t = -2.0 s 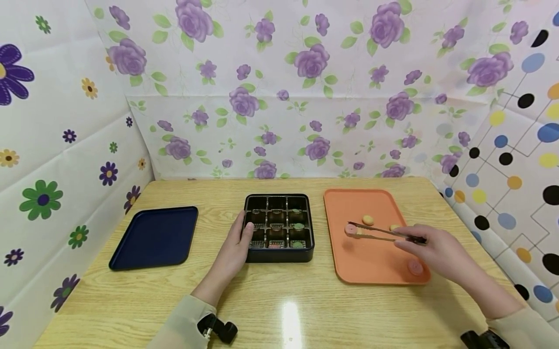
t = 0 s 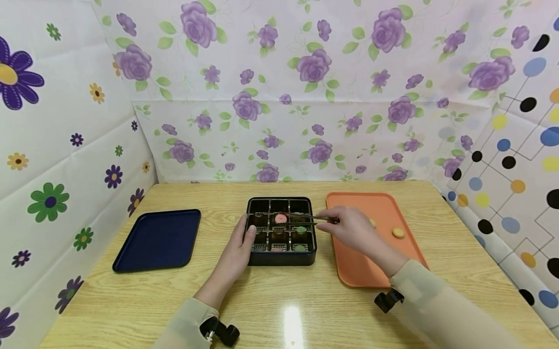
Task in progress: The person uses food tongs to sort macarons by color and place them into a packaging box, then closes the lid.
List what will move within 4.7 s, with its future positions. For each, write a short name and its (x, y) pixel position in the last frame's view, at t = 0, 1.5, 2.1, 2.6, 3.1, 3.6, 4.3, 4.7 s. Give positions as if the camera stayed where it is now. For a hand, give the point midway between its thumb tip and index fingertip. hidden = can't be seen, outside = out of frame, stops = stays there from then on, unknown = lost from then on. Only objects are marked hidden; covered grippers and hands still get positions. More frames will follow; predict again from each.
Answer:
metal food tongs: (309, 219) (346, 248) (357, 273) (356, 268) (358, 261) (379, 253) (423, 254) (434, 256)
pink macaron: (280, 219) (280, 231) stops
orange tray: (376, 239) (376, 239) (375, 238) (374, 232) (371, 224) stops
right hand: (312, 220) (348, 249) (355, 272) (355, 267) (358, 259) (378, 254) (421, 254) (432, 256)

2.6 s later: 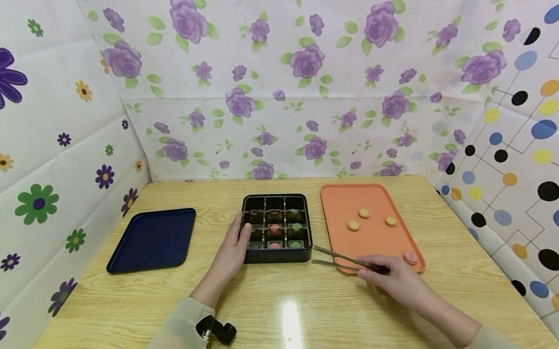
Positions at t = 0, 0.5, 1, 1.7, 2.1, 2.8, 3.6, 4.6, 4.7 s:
metal food tongs: (351, 264) (353, 257) (374, 249) (418, 249) (428, 251) (446, 254) (446, 255) (439, 248) (434, 246)
pink macaron: (411, 257) (411, 257) (411, 257) (411, 257) (411, 257) (408, 243) (406, 242) (399, 235) (394, 233)
right hand: (350, 263) (353, 255) (373, 249) (415, 248) (426, 250) (442, 254) (443, 255) (436, 246) (432, 244)

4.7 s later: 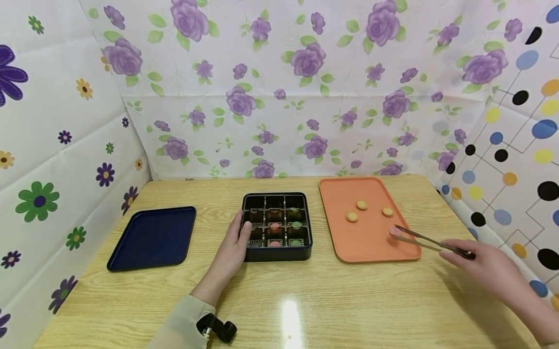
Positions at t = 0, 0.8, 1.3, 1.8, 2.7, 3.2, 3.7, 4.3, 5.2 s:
metal food tongs: (434, 245) (390, 223) (363, 216) (338, 208) (310, 203) (305, 202) (301, 203) (301, 203) (310, 203)
pink macaron: (396, 232) (355, 215) (330, 209) (307, 204) (283, 199) (278, 200) (276, 201) (275, 209) (275, 209)
right hand: (432, 243) (390, 225) (364, 217) (340, 211) (314, 204) (307, 202) (305, 204) (304, 204) (312, 204)

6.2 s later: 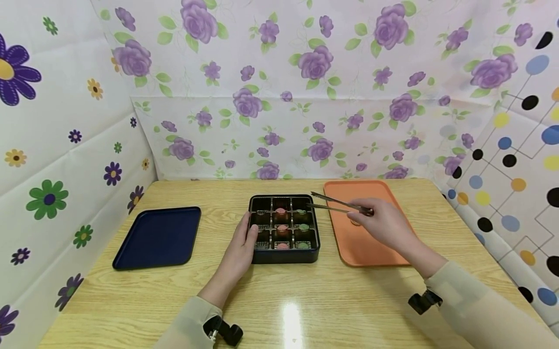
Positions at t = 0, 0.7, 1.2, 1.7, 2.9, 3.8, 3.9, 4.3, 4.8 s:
metal food tongs: (341, 206) (364, 208) (375, 215) (385, 220) (387, 226) stops
right hand: (343, 209) (363, 212) (375, 217) (383, 223) (386, 229) stops

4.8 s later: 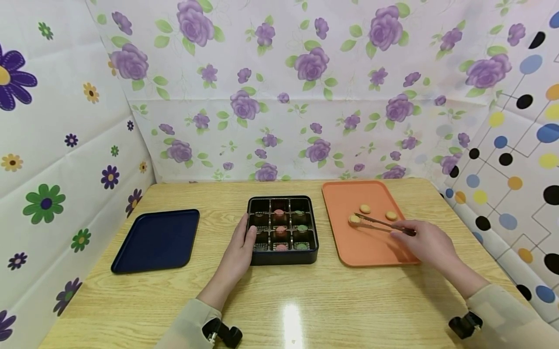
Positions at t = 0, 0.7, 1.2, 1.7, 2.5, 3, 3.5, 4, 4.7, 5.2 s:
metal food tongs: (383, 226) (381, 222) (373, 219) (360, 216) (339, 216) (323, 220) (307, 226) (298, 231) (291, 235) (288, 236)
yellow macaron: (354, 220) (351, 215) (341, 212) (329, 210) (307, 212) (289, 218) (274, 225) (265, 233) (260, 238) (257, 239)
right hand: (384, 227) (381, 223) (373, 221) (361, 218) (341, 219) (325, 221) (310, 226) (301, 231) (294, 235) (292, 235)

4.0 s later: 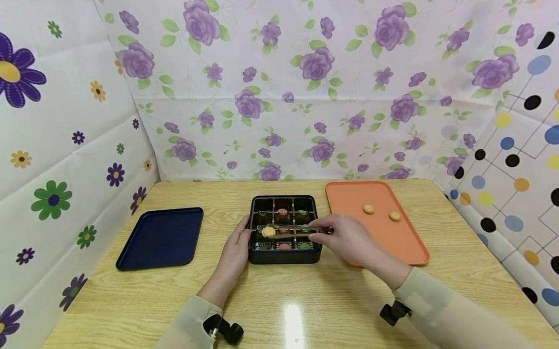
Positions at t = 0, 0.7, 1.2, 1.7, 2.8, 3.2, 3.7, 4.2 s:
metal food tongs: (301, 231) (294, 235) (292, 235) (292, 235) (305, 228) (320, 224) (339, 220) (357, 217)
yellow macaron: (268, 232) (263, 237) (261, 238) (261, 238) (263, 247) stops
right hand: (305, 230) (298, 234) (295, 235) (295, 235) (310, 228) (322, 225) (341, 223) (356, 218)

